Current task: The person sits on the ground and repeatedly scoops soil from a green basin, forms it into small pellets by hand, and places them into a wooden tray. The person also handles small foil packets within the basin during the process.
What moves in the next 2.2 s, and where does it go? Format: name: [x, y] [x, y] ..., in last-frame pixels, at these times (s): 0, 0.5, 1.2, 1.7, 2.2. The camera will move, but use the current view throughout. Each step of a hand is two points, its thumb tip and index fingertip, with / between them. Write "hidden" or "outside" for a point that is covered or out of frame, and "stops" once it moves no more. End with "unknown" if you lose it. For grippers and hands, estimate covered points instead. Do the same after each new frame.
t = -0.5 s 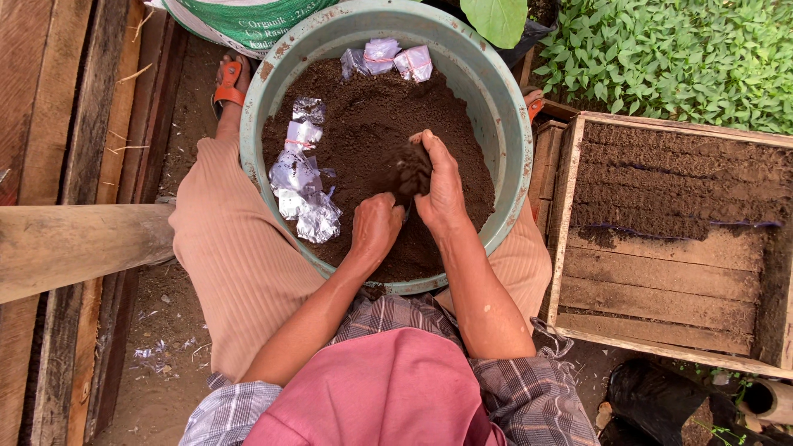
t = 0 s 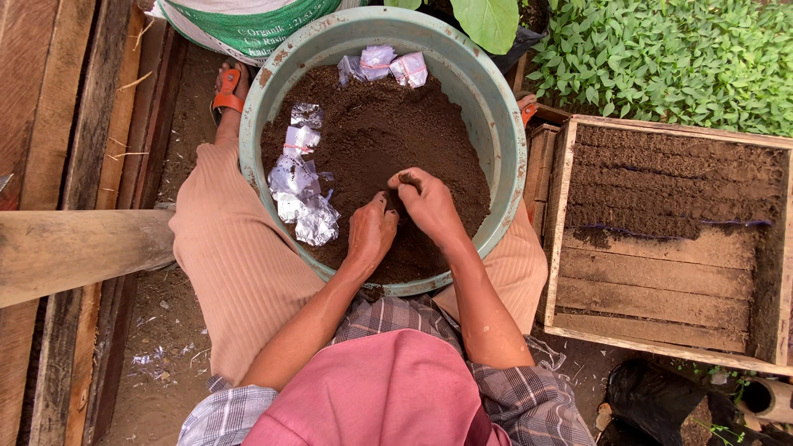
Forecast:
left hand: [389, 210]/[385, 194] [378, 196]/[386, 187] [379, 191]/[383, 176] [388, 195]/[390, 193] [373, 188]/[379, 178]
right hand: [401, 185]/[390, 183] [409, 194]/[404, 189] [412, 191]/[413, 170] [400, 204]/[399, 197] [402, 220]/[403, 201]

